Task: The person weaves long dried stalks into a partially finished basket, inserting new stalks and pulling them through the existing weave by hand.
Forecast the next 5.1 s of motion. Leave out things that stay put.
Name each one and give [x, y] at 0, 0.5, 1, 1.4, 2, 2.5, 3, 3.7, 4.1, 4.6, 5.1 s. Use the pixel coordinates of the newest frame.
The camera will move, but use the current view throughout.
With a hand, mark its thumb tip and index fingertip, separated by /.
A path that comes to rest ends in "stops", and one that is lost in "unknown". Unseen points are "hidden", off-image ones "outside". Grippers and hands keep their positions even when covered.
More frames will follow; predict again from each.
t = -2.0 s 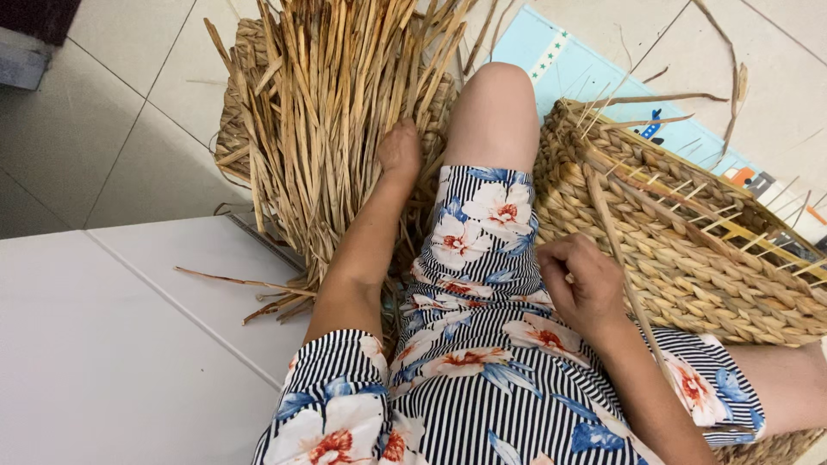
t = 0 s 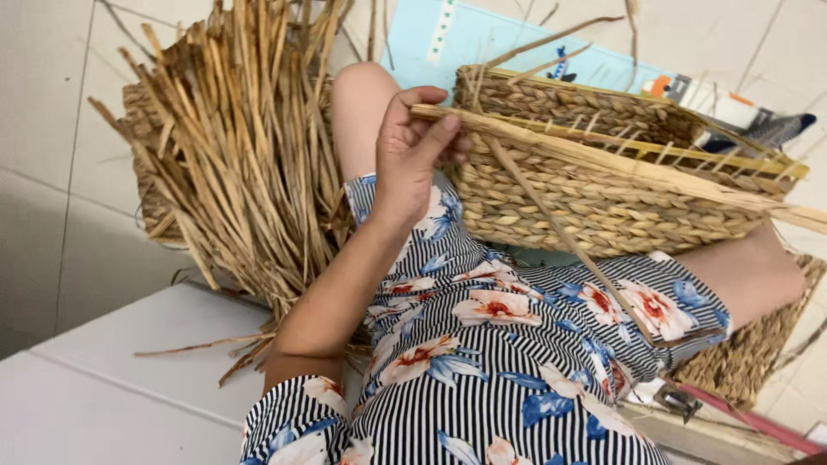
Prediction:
rectangular woven basket: [607, 168] [607, 168] [620, 181] [624, 182] [614, 187] [618, 184] [618, 187] [610, 190] stops
long pale dried stalk: [620, 165] [665, 272] [659, 216] [663, 227] [655, 244] [576, 279] [579, 255] [663, 199] [678, 215] [676, 198] [688, 210]
thin brownish dried stalk: [569, 242] [561, 237] [554, 233] [537, 205] [607, 119] [633, 137] [696, 201] [660, 202] [697, 211] hidden hidden
left hand: [448, 119]/[445, 105] [521, 167]/[523, 155] [497, 157]/[501, 151] [505, 130]/[515, 113] [508, 143]/[509, 135] [511, 139]/[517, 130] [517, 140]/[513, 138] [524, 155]/[530, 147] [518, 153]/[524, 146] [518, 156]/[523, 149] [527, 151]/[538, 141]

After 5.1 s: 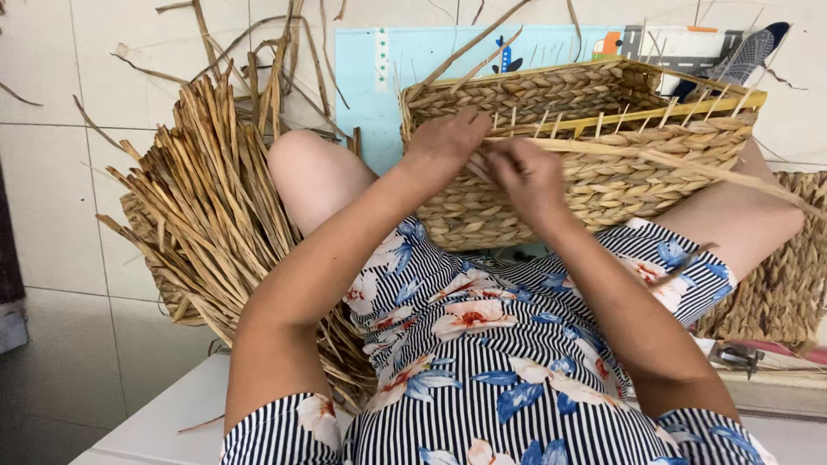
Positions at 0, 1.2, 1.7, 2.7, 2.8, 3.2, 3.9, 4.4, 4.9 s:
long pale dried stalk: [646, 155] [638, 155] [635, 177] [624, 187] [625, 185] [524, 184] [644, 168] [629, 74] [616, 219]
thin brownish dried stalk: hidden [644, 135] [576, 73] [645, 113] [642, 116] [635, 185] hidden hidden hidden
left hand: [471, 144]/[478, 132] [486, 143]/[480, 138] [481, 143]/[481, 132] [481, 142]/[481, 137] [484, 142]/[478, 138] [484, 129]/[477, 134] [500, 142]/[501, 136] [493, 143]/[493, 136] [492, 140]/[498, 129]
right hand: [495, 154]/[490, 152] [511, 134]/[513, 125] [500, 150]/[499, 147] [532, 141]/[533, 126] [528, 143]/[530, 130] [532, 151]/[540, 148] [529, 147]/[537, 134] [515, 137]/[507, 126] [521, 156]/[518, 146]

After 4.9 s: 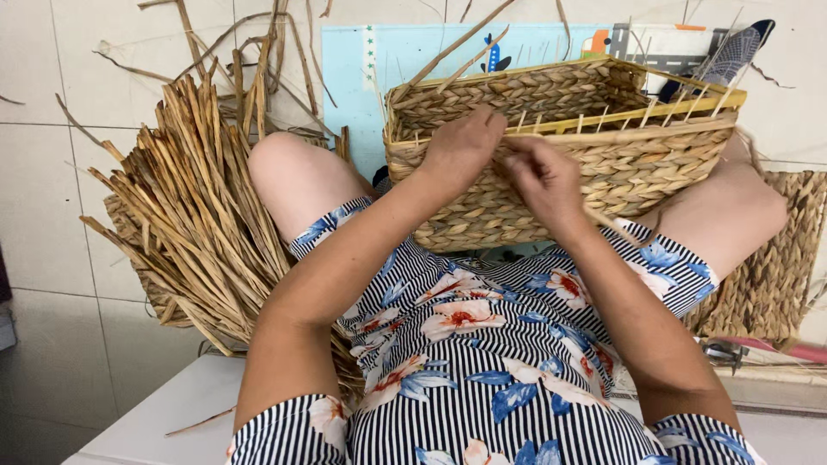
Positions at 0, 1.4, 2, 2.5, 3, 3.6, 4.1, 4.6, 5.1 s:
rectangular woven basket: [561, 152] [572, 137] [567, 147] [569, 155] [564, 156] [555, 159] stops
long pale dried stalk: [607, 222] [594, 158] stops
thin brownish dried stalk: hidden [545, 204] [545, 204] [545, 204] [545, 204] [545, 204] [545, 204] [541, 216] [537, 228]
long golden dried stalk: hidden hidden hidden [202, 240] outside [536, 165] [613, 203] [692, 243] [702, 242]
left hand: [484, 142]/[490, 132] [234, 142]/[206, 128] [254, 229]/[254, 202] [219, 242]/[215, 233] outside [435, 225]/[437, 212] [412, 150]/[411, 130] [523, 197]/[519, 194] [513, 179]/[509, 180]
right hand: [513, 158]/[510, 148] [686, 146]/[697, 153] [673, 150]/[683, 153] [678, 145]/[687, 144] unknown

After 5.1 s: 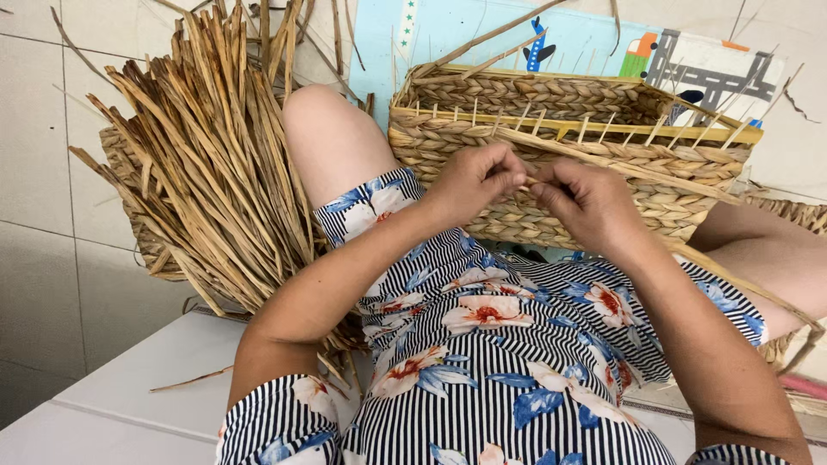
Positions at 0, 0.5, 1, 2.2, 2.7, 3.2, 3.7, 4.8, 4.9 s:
long pale dried stalk: [620, 168] [620, 168] [620, 168] [646, 175] [640, 171] [609, 112] [593, 176] stops
thin brownish dried stalk: [534, 224] [529, 235] [475, 255] hidden hidden hidden hidden hidden hidden
long golden dried stalk: [698, 258] [685, 253] [661, 252] [705, 255] [657, 131] [666, 89] [661, 116] [659, 166] [651, 170]
left hand: [517, 171]/[513, 172] [484, 158]/[492, 151] [460, 152]/[469, 145] [495, 145]/[503, 140] [501, 141]/[500, 130] [501, 146]/[497, 137] [504, 135]/[513, 125] [506, 139]/[517, 136] [502, 148]/[516, 143]
right hand: [539, 191]/[541, 187] [544, 161]/[545, 151] [489, 164]/[488, 148] [537, 173]/[544, 154] [522, 173]/[527, 162] [537, 149]/[544, 152] [515, 169]/[510, 166] [640, 267]/[678, 252] [641, 251]/[672, 237]

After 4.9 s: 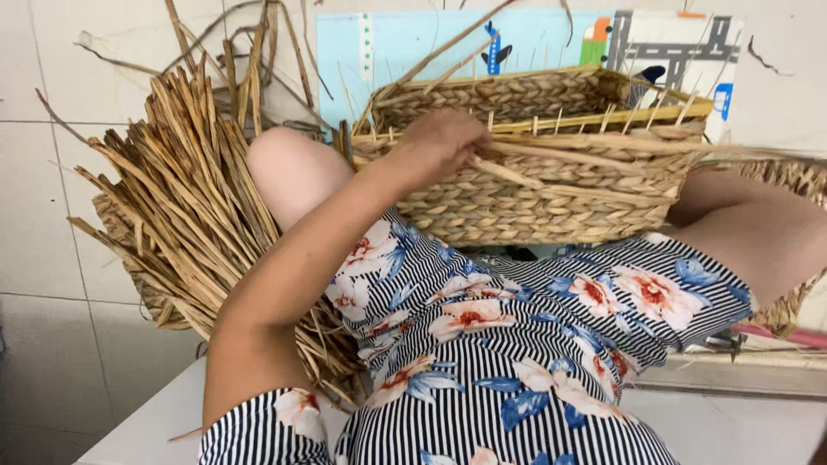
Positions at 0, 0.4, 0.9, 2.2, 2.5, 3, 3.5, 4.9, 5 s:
long pale dried stalk: [569, 155] [575, 161] [617, 183] hidden hidden hidden hidden hidden hidden
long golden dried stalk: [620, 143] [625, 139] [605, 107] [605, 147] [621, 162] [619, 136] [612, 134] [634, 142] [636, 179]
left hand: [470, 145]/[482, 138] [476, 147]/[479, 142] [483, 146]/[484, 134] [484, 158]/[490, 148] [487, 151]/[487, 140] [487, 152]/[488, 140] [484, 143]/[483, 138] stops
right hand: [622, 227]/[653, 208] [517, 182]/[523, 173] [508, 173]/[511, 156] [533, 155]/[537, 147] [536, 148]/[540, 145] [532, 168]/[534, 165] [517, 172]/[516, 162] [536, 150]/[536, 140] [536, 158]/[543, 152]

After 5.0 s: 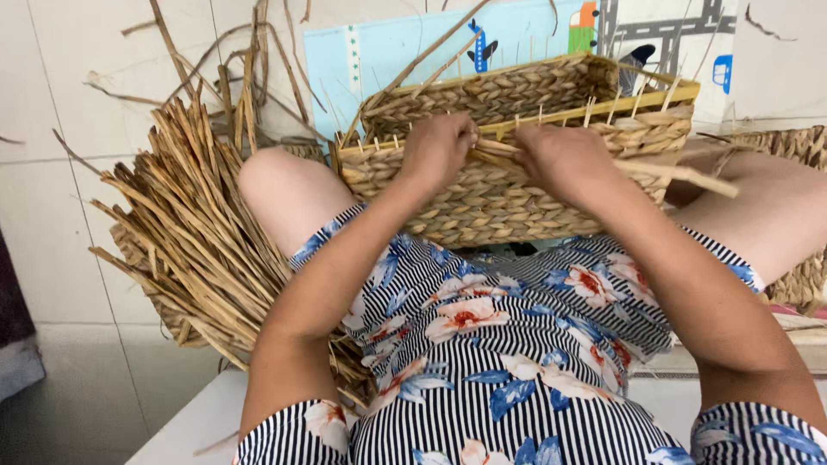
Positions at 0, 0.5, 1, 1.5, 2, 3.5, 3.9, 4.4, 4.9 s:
long golden dried stalk: [627, 167] [601, 141] [590, 113] [590, 118] [609, 198] [591, 249] [558, 245] [376, 115] [375, 35]
left hand: [472, 136]/[472, 136] [472, 139]/[478, 131] [493, 141]/[491, 129] [482, 145]/[481, 142] [478, 145]/[484, 137] [440, 153]/[448, 146] [434, 138]/[443, 128] [302, 68]/[301, 70] [390, 93]/[362, 117]
right hand: [523, 153]/[530, 146] [519, 181]/[528, 164] [625, 133]/[664, 67] [511, 178]/[518, 170] [501, 174]/[503, 160] [480, 181]/[486, 167] [486, 184]/[491, 171] [570, 181]/[579, 163] [639, 164]/[653, 157]

